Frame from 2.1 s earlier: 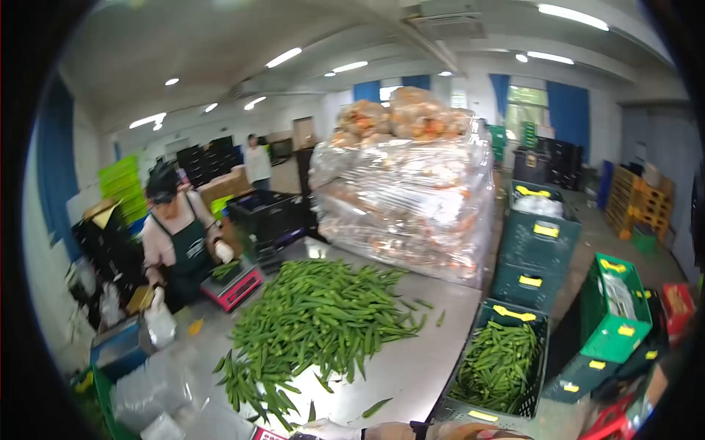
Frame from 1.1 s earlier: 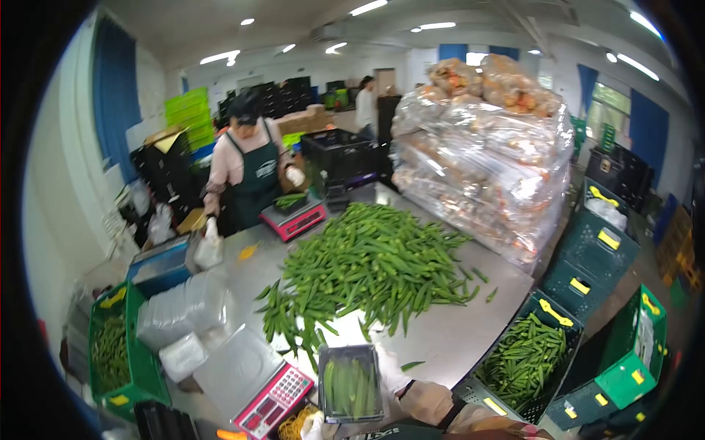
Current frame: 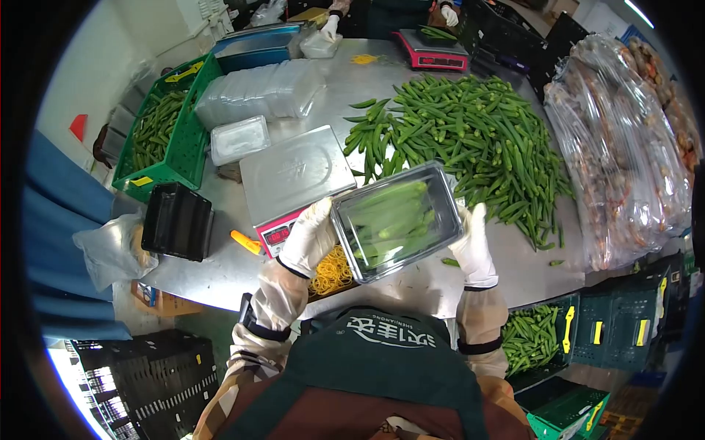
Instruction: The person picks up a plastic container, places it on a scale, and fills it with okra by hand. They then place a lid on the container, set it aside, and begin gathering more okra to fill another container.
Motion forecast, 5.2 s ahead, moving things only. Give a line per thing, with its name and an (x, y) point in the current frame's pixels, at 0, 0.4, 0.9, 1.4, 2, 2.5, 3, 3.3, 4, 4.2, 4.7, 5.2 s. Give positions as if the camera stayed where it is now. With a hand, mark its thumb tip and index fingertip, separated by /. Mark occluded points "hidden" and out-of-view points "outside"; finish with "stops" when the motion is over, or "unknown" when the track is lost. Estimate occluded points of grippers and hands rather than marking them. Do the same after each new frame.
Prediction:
lidded plastic container of okra: (397, 221) (402, 215) (402, 206) (411, 209) (369, 273) (362, 293) (351, 290) (349, 277) (324, 244) (316, 236) (376, 271) (361, 272)
yellow rubber band: hidden hidden (342, 241) (338, 221) (442, 233) hidden hidden hidden (404, 252) (421, 278) (510, 249) (404, 283)
left hand: (327, 201)/(347, 196) (347, 224)/(345, 221) (336, 226)/(339, 227) (335, 230)/(341, 210) (346, 258)/(348, 236) (337, 271)/(346, 255) (336, 294)/(347, 267) (337, 285)/(348, 260) (351, 255)/(375, 247) (333, 242)/(362, 238) (419, 266)/(417, 241) (384, 248)/(381, 247)
right hand: (474, 204)/(444, 200) (446, 218)/(431, 211) (444, 217)/(428, 211) (455, 221)/(441, 213) (430, 231)/(422, 229) (420, 262)/(418, 270) (400, 270)/(398, 272) (412, 249)/(401, 245) (423, 245)/(395, 239) (430, 275)/(419, 283) (506, 262)/(484, 227) (449, 332)/(432, 321)

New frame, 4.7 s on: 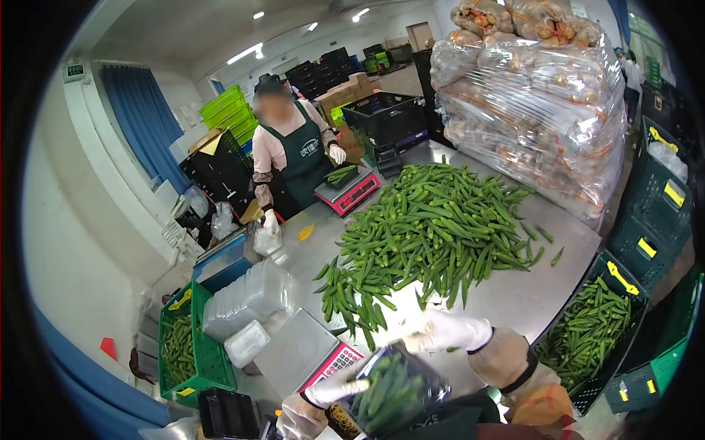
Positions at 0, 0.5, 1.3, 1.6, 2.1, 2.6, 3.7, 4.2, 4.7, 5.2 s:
lidded plastic container of okra: (392, 390) (385, 397) (307, 272) (298, 265) stops
black plastic tray: (227, 414) (227, 414) (227, 414) (227, 414) (227, 414) (183, 405) (282, 360) stops
yellow rubber band: (410, 337) (378, 394) (294, 263) hidden hidden hidden hidden hidden hidden hidden
white paper label: (436, 298) (436, 298) (436, 298) (436, 298) (436, 298) (436, 298) (430, 295) (442, 321) hidden hidden
left hand: (370, 380)/(376, 362) (354, 378)/(365, 376) (284, 274)/(293, 278) (268, 314)/(265, 309) (223, 426)/(222, 426) (192, 416)/(192, 418) (305, 392)/(288, 381) (317, 380)/(301, 370) (330, 364)/(315, 354) (356, 349)/(346, 340)
right hand: (405, 350)/(382, 335) (420, 412)/(407, 410) (418, 331)/(411, 327) (411, 343)/(406, 341) (395, 353)/(388, 348) (429, 375)/(426, 368) (432, 300)/(433, 288) (453, 320)/(449, 312) (593, 343)/(593, 340) (504, 363)/(493, 342)

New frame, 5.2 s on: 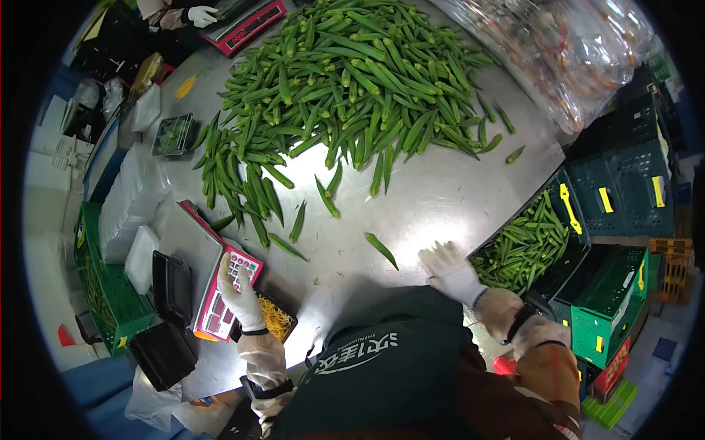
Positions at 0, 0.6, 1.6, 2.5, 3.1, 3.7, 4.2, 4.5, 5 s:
okra pod: hidden hidden hidden (372, 222) (372, 222) (352, 235) (335, 215) (330, 211) (324, 228)
left hand: (241, 268)/(226, 257) (280, 247)/(272, 230) (305, 260)/(281, 233) (348, 288)/(334, 256) (333, 305)/(311, 282) (316, 309)/(301, 295) stops
right hand: (432, 281)/(422, 253) (453, 126)/(467, 102) (329, 205)/(315, 181) (396, 204)/(392, 162) (391, 252)/(381, 233) (364, 237)/(358, 230) (334, 232)/(342, 214) (328, 229)/(335, 212) (324, 236)/(329, 225)

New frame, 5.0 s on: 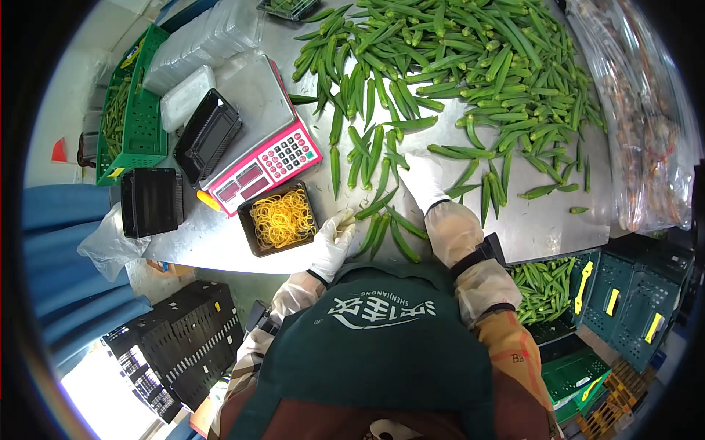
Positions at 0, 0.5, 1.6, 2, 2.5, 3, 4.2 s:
okra pod: hidden hidden hidden hidden (544, 168) (544, 168) (553, 262)
left hand: (351, 229)/(348, 212) (354, 222)/(353, 208) (339, 233)/(335, 219) (346, 232)/(344, 218) (354, 228)/(354, 214) (354, 221)/(353, 206) (362, 218)/(363, 205)
right hand: (398, 167)/(407, 161) (541, 259)/(541, 257) (411, 230)/(412, 215) (550, 265)/(567, 255) (472, 199)/(497, 179) (519, 183)/(533, 171) (546, 270)/(553, 261)

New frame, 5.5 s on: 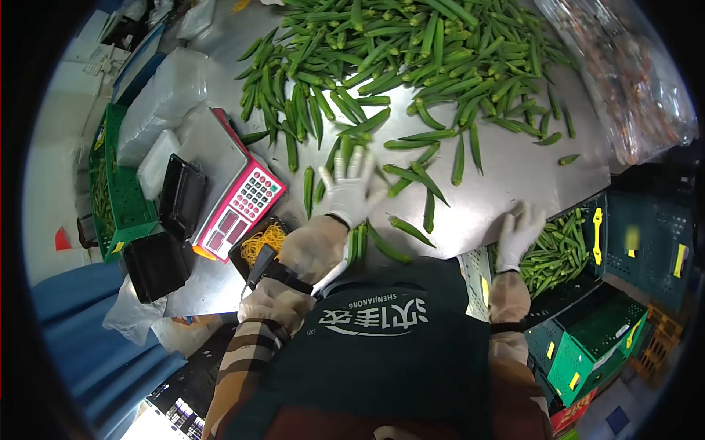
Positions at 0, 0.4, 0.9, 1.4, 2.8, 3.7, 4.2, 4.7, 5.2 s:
curved okra pod: (387, 247) (387, 247) (387, 247) (387, 247) (387, 247) (379, 229) (390, 221) (383, 222) (440, 191)
left hand: (382, 192)/(370, 153) (390, 234)/(390, 201) (339, 226)/(338, 210) (331, 227)/(328, 215) (337, 192)/(330, 168) (369, 243)/(368, 236) (290, 226)/(294, 219) (354, 222)/(344, 211) (337, 190)/(328, 174)
right hand: (512, 217)/(528, 202) (430, 127)/(432, 112) (445, 135)/(439, 117) (572, 186)/(581, 172) (558, 252)/(567, 243) (396, 250)/(395, 246) (491, 217)/(490, 207) (393, 233)/(389, 215) (444, 207)/(448, 187)

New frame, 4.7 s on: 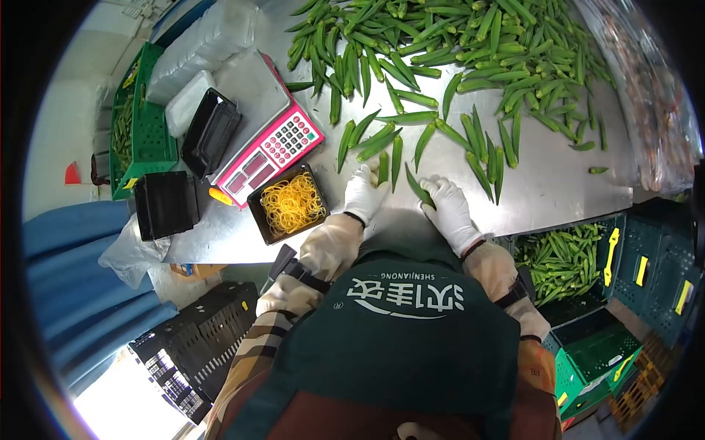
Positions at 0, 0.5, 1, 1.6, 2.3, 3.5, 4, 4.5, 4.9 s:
bunch of okra: (480, 154) (483, 151) (478, 136) (528, 143) (519, 128) (429, 154) (398, 157) (296, 149) (192, 132)
small handful of okra: (377, 144) (382, 137) (387, 141) (435, 120) (465, 144) (361, 125) (365, 156) (259, 151) (168, 140)
curved okra pod: (419, 188) (480, 166) hidden hidden hidden hidden hidden hidden hidden
left hand: (387, 185)/(379, 171) (376, 149)/(371, 130) (392, 156)/(380, 137) (424, 126)/(422, 110) (452, 155)/(454, 131) (350, 143)/(338, 124) (362, 141)/(387, 141) (251, 134)/(282, 128) (164, 113)/(186, 112)
right hand: (426, 202)/(425, 182) (482, 183)/(488, 164) (471, 152)/(485, 139) (517, 149)/(524, 138) (507, 136)/(519, 123) (428, 150)/(414, 140) (403, 157)/(396, 144) (292, 137)/(289, 130) (174, 118)/(182, 117)

